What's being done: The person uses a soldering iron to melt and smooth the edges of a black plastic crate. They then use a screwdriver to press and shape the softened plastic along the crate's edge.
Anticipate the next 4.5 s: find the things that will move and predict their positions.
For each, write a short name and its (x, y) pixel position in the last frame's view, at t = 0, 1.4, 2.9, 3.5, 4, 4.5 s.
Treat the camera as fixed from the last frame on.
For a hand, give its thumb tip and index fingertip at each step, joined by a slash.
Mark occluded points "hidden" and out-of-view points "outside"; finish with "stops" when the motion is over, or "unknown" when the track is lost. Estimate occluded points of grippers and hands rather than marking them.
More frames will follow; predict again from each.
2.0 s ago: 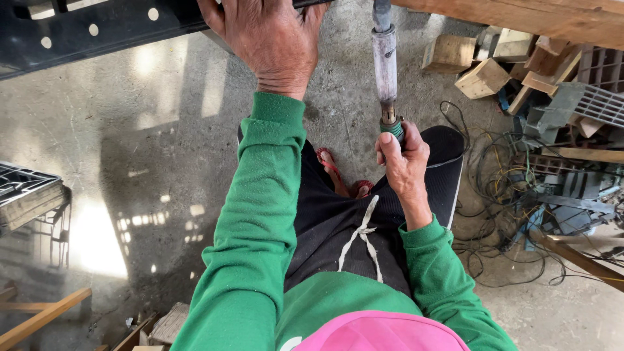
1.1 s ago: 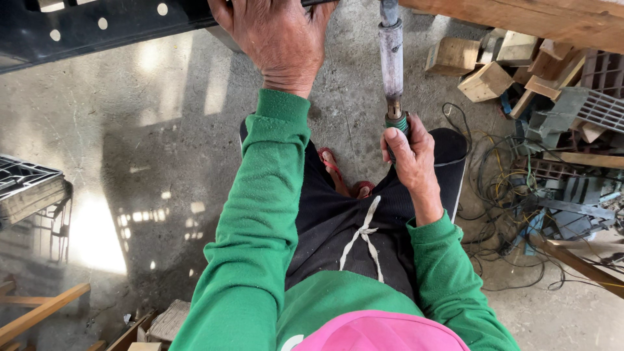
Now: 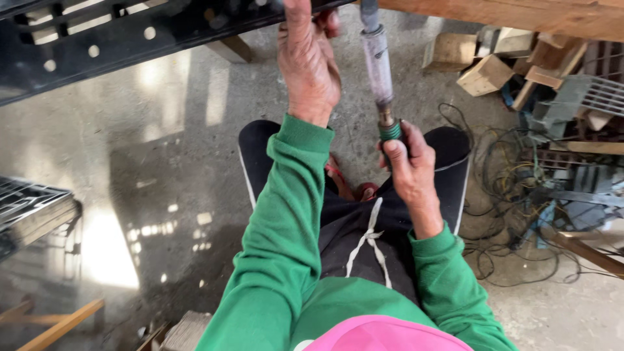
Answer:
green-handled soldering iron: (382, 96) (370, 103) (378, 105) (369, 101) stops
left hand: (289, 6)/(320, 10) (279, 27)/(307, 5) (293, 22)/(316, 20) (287, 24)/(314, 20) (282, 25)/(310, 11) (280, 24)/(313, 11)
right hand: (386, 141)/(389, 122) (380, 147)/(382, 127) (384, 146)/(383, 136) (376, 141)/(390, 124) (373, 141)/(382, 127) (375, 143)/(378, 134)

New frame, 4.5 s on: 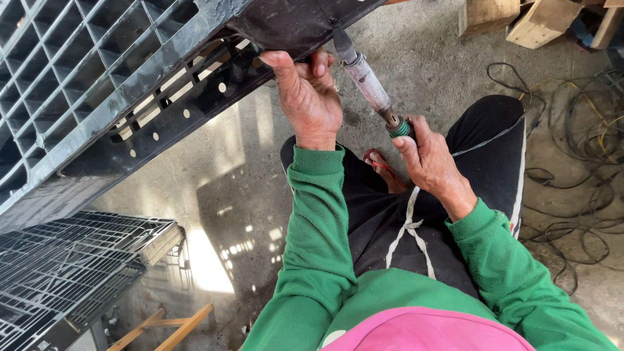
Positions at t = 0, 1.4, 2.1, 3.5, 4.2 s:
green-handled soldering iron: (379, 100) (395, 103) (387, 105) (384, 114) (390, 101)
left hand: (271, 63)/(303, 38) (274, 65)/(300, 41) (278, 65)/(306, 53) stops
right hand: (395, 139)/(402, 127) (407, 141)/(415, 133) (404, 145)/(412, 134) (400, 154)/(408, 162) (407, 142)/(414, 143)

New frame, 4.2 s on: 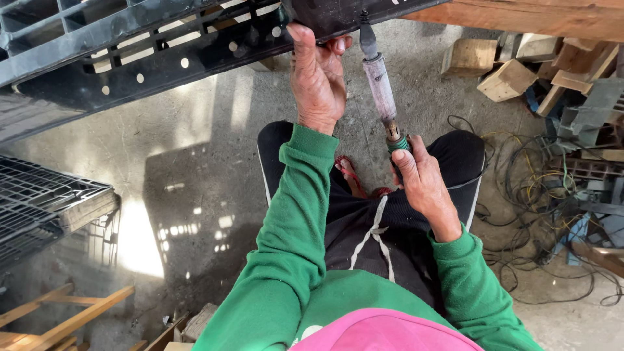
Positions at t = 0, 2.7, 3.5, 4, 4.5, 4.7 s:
green-handled soldering iron: (386, 109) (385, 84) (394, 89) (387, 87) (377, 84) (378, 84)
left hand: (292, 38)/(327, 36) outside outside outside unknown
right hand: (394, 150)/(397, 154) (380, 130)/(384, 127) (389, 131)/(388, 131) (385, 127)/(385, 131) (375, 121)/(374, 122) (375, 123)/(375, 123)

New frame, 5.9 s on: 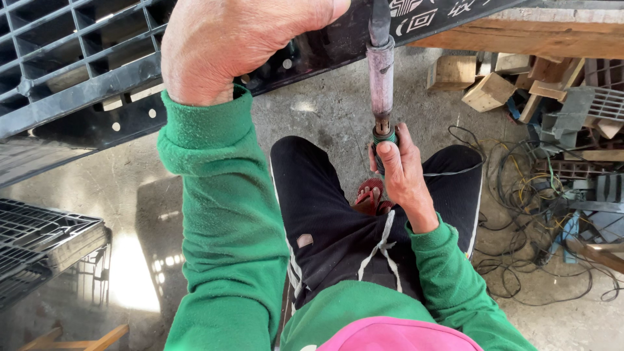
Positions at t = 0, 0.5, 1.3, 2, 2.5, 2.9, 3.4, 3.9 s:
green-handled soldering iron: (381, 104) (386, 114) (381, 107) (381, 106) (382, 105) (383, 105) (394, 115) (385, 111)
left hand: (303, 19)/(326, 6) (309, 19)/(328, 13) (321, 6)/(318, 1) (324, 12)/(321, 9) (328, 15)/(327, 13) (329, 22)/(327, 19) (323, 19)/(322, 18) (321, 17)/(321, 18)
right hand: (385, 144)/(380, 144) (388, 148)/(386, 152) (383, 146)/(375, 143) (384, 145)/(376, 144) (384, 144)/(377, 143) (385, 144)/(377, 142) (393, 149)/(390, 151) (389, 144)/(383, 147)

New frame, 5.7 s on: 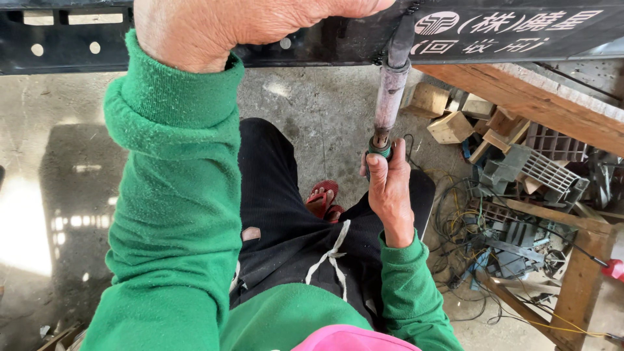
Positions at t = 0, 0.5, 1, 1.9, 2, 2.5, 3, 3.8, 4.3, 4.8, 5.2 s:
green-handled soldering iron: (385, 117) (373, 115) (364, 127) (345, 106) (345, 106) (345, 108) (346, 109) (352, 118) (350, 126) (343, 113) (344, 100)
right hand: (372, 154)/(375, 154) (364, 149)/(370, 153) (359, 160)/(360, 164) (340, 143)/(351, 136) (341, 145)/(350, 137) (342, 148)/(348, 144) (343, 149)/(348, 146) (346, 155)/(357, 161) (346, 163)/(359, 172) (340, 151)/(351, 151) (335, 127)/(339, 122)

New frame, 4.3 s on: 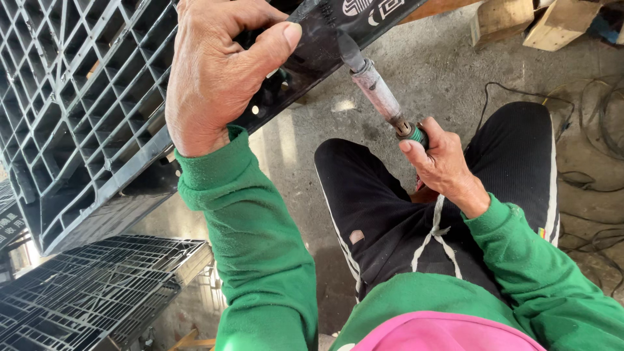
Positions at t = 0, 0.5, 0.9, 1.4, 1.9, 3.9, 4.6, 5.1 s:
green-handled soldering iron: (388, 109) (378, 101) (375, 88) (384, 94) (398, 89) (406, 99) (391, 97) (390, 99)
left hand: (294, 32)/(289, 25) (288, 35)/(281, 29) (296, 21)/(279, 21) (300, 25)/(286, 33) (305, 17)/(290, 25) (277, 51)/(290, 41) (275, 54)/(287, 53) (272, 59)/(281, 63)
right hand: (400, 144)/(423, 144) (390, 136)/(407, 128) (377, 117)/(385, 108) (389, 130)/(396, 122) (398, 127)/(407, 128) (415, 132)/(423, 136) (397, 132)/(405, 128) (395, 134)/(401, 129)

